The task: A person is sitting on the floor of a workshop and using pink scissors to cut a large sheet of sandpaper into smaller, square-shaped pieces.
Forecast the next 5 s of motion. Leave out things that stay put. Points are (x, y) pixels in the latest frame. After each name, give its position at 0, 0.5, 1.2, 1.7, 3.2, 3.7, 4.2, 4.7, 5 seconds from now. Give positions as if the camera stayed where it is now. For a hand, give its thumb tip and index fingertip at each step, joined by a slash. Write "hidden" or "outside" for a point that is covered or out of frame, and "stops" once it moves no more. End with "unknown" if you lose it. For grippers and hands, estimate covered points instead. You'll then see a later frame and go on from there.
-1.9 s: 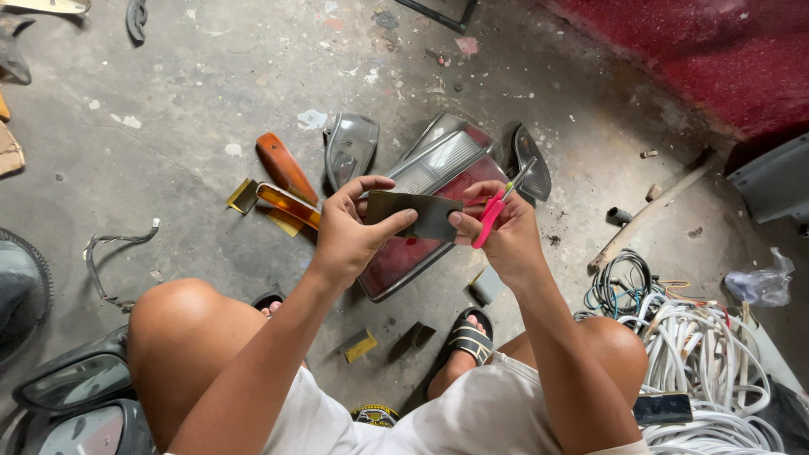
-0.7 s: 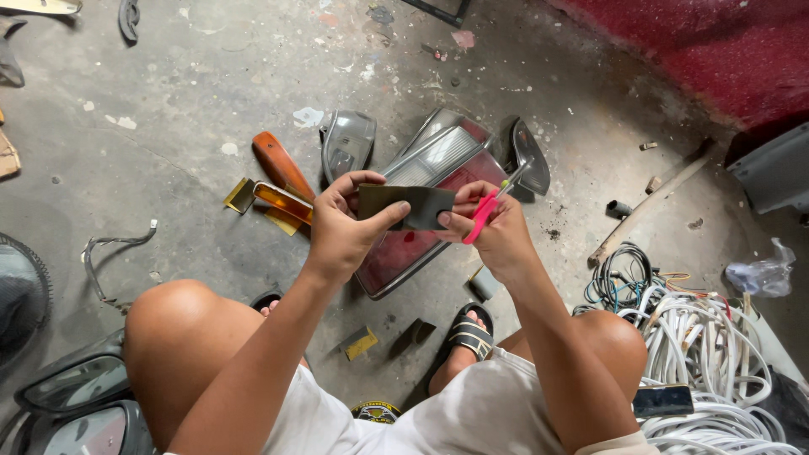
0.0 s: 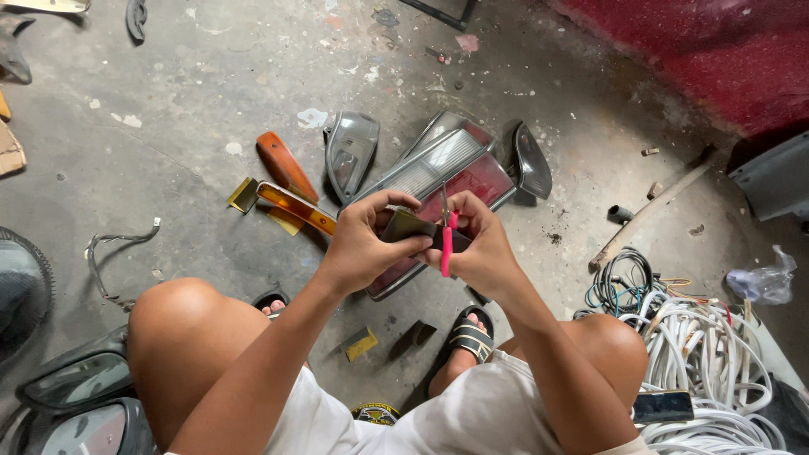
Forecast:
pink-handled scissors: (447, 230) (467, 231) (478, 221) (464, 242) (476, 219) (474, 223) (477, 219) (487, 216) (481, 297)
narrow dark sandpaper strip: (423, 231) (426, 261) (430, 260) (428, 282) (422, 233) (426, 244) (425, 237) (423, 235) (419, 245)
left hand: (428, 243)/(422, 206) (420, 264)/(423, 210) (411, 210)/(422, 225) (421, 272)/(427, 236) (412, 247)/(419, 221) (414, 254)/(423, 228) (413, 250)/(425, 223) (414, 250)/(422, 217) (402, 258)/(414, 229)
right hand: (422, 256)/(443, 220) (427, 258)/(445, 240) (430, 245)/(458, 232) (426, 274)/(440, 248) (434, 245)/(463, 197) (436, 246)/(463, 194) (438, 241)/(463, 192) (444, 241)/(454, 206) (465, 332)/(470, 314)

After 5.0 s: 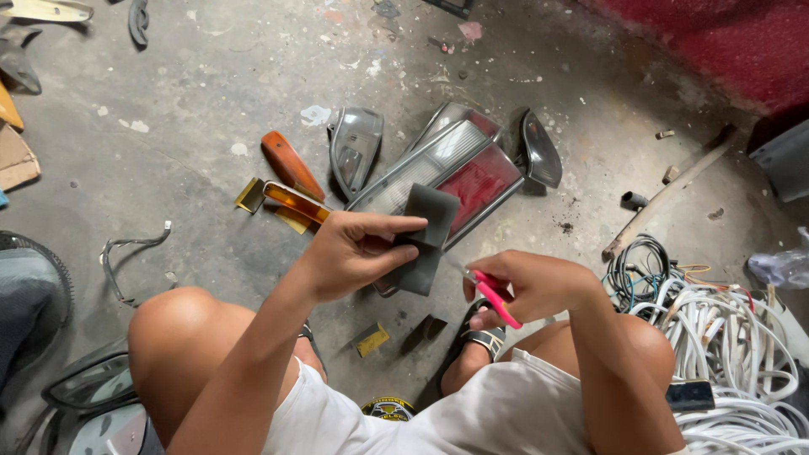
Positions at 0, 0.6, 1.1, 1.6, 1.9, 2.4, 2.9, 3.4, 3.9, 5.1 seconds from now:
pink-handled scissors: (485, 289) (481, 312) (480, 312) (472, 311) (469, 308) (460, 312) (512, 248) (513, 252) (529, 244) (519, 211)
narrow dark sandpaper strip: (421, 239) (425, 278) (425, 279) (431, 284) (437, 287) (444, 294) (399, 294) (387, 266) (400, 241) (378, 217)
wide dark sandpaper sheet with yellow back: (500, 276) (500, 276) (500, 276) (500, 276) (500, 276) (500, 276) (500, 276) (500, 276) (510, 206) (425, 225)
left hand: (404, 253)/(415, 223) (414, 293)/(431, 267) (408, 293)/(427, 264) (415, 300)/(433, 271) (424, 302)/(443, 273) (432, 306)/(451, 275) (392, 301)/(410, 287) (376, 280)/(390, 267) (393, 253)/(404, 236) (436, 229)/(417, 217)
right hand: (471, 326)/(475, 307) (472, 359)/(475, 342) (472, 360)/(481, 349) (462, 350)/(483, 340) (460, 347)/(482, 338) (459, 342)/(478, 335) (497, 278)/(505, 262) (500, 268)/(509, 263) (525, 242)/(531, 252) (461, 232)/(500, 206)

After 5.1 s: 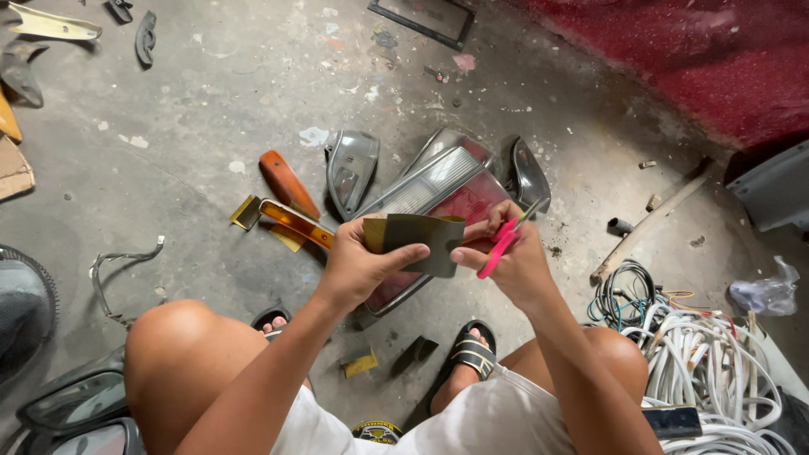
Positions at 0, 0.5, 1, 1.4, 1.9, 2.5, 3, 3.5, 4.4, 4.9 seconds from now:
pink-handled scissors: (511, 234) (500, 233) (480, 255) (500, 238) (519, 234) (509, 236) (496, 240) (484, 249) stops
narrow dark sandpaper strip: (377, 235) (384, 232) (392, 228) hidden hidden hidden hidden hidden hidden hidden
wide dark sandpaper sheet with yellow back: (423, 244) (427, 235) (428, 238) (408, 197) (430, 219) (432, 224) (417, 232) (428, 247) (427, 259) (443, 274)
left hand: (432, 249)/(414, 237) (408, 246)/(423, 214) (380, 244)/(411, 215) (391, 248)/(411, 237) (404, 258)/(433, 230) (381, 236)/(413, 194) (407, 236)/(380, 188) (424, 268)/(415, 232) (425, 275)/(421, 245) (425, 287)/(430, 243)
right hand: (455, 252)/(493, 228) (447, 252)/(454, 217) (435, 277)/(435, 254) (462, 251)/(456, 232) (467, 244)/(477, 212) (454, 247)/(469, 226) (438, 239)/(475, 227) (433, 249)/(466, 225) (435, 260)/(461, 231) (438, 268)/(458, 248)

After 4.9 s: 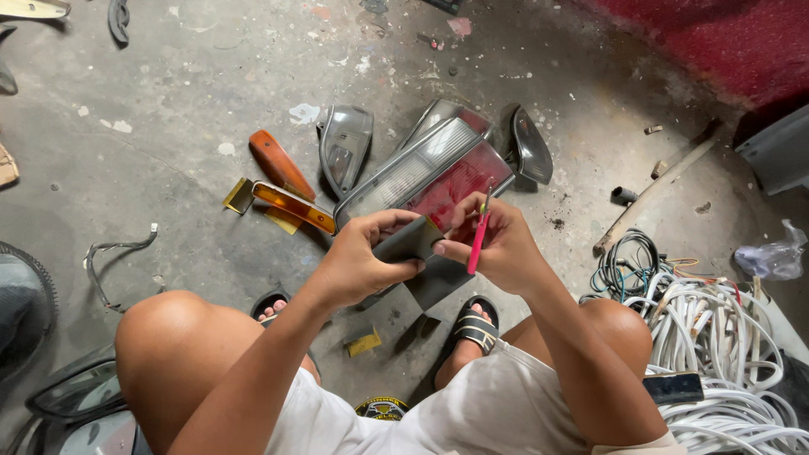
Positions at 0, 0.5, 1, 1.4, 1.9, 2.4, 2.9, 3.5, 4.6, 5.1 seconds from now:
pink-handled scissors: (482, 230) (505, 212) (511, 234) (509, 238) (500, 236) (505, 239) (507, 241) (502, 249) (505, 265) (482, 271)
wide dark sandpaper sheet with yellow back: (425, 260) (429, 223) (427, 235) (428, 242) (423, 244) (422, 244) (425, 249) (423, 248) (427, 253) (411, 264)
left hand: (422, 266)/(426, 220) (414, 231)/(397, 211) (410, 255)/(414, 216) (408, 262)/(416, 220) (405, 261)/(419, 203) (409, 272)/(414, 202) (414, 282)/(418, 200) (404, 252)/(409, 201) (413, 264)/(418, 216) (415, 235)/(414, 216)
right hand: (434, 247)/(455, 225) (446, 212)/(475, 212) (446, 230)/(476, 228) (447, 241)/(472, 234) (439, 242)/(464, 234) (441, 243)/(467, 235) (442, 245)/(469, 238) (440, 245)/(465, 241) (436, 254)/(465, 247) (423, 266)/(449, 255)

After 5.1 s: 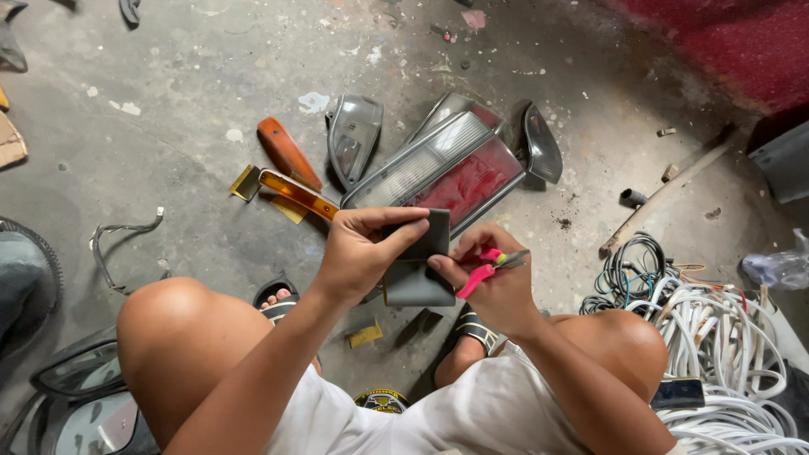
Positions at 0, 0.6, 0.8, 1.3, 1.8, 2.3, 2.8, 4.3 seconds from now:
pink-handled scissors: (490, 268) (476, 262) (478, 257) (532, 217) (542, 239) (555, 241) (523, 260) (477, 332)
wide dark sandpaper sheet with yellow back: (418, 258) (411, 276) (412, 259) (450, 221) (454, 217) (472, 209) (439, 246) (421, 296)
left hand: (424, 229)/(423, 210) (421, 216)/(410, 233) (413, 209)/(405, 210) (451, 261)/(456, 253) (448, 272)/(447, 244) (422, 238)/(439, 259) (412, 261)/(423, 253) (407, 304)/(436, 265)
right hand: (430, 260)/(457, 250) (421, 276)/(441, 264) (425, 260)/(445, 250) (469, 216)/(498, 216) (476, 223)/(502, 228) (493, 216)/(519, 224) (452, 244)/(483, 247) (479, 386)/(496, 358)

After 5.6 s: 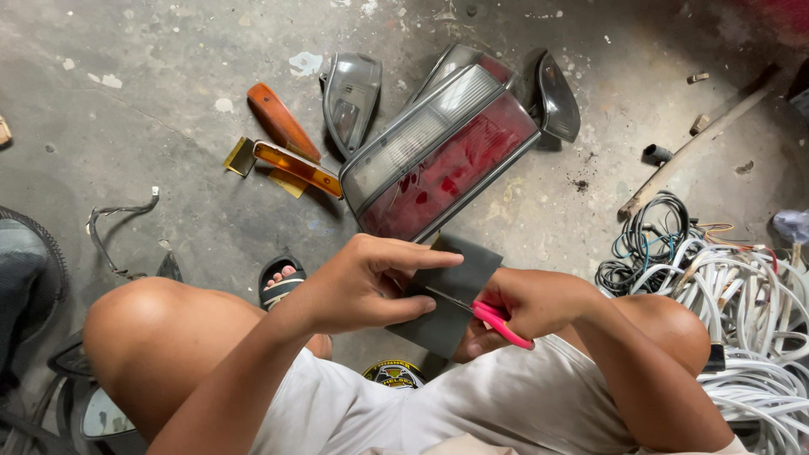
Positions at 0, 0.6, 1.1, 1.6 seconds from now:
pink-handled scissors: (480, 312) (481, 315) (465, 286) (413, 324)
wide dark sandpaper sheet with yellow back: (445, 296) (461, 303) (414, 264) (366, 236)
left hand: (432, 303)/(463, 263) (444, 310)/(473, 265) (405, 276)/(431, 232) (369, 227)/(371, 215)
right hand: (474, 356)/(471, 347) (475, 355)/(464, 330) (498, 315)/(473, 277) (409, 310)/(408, 301)

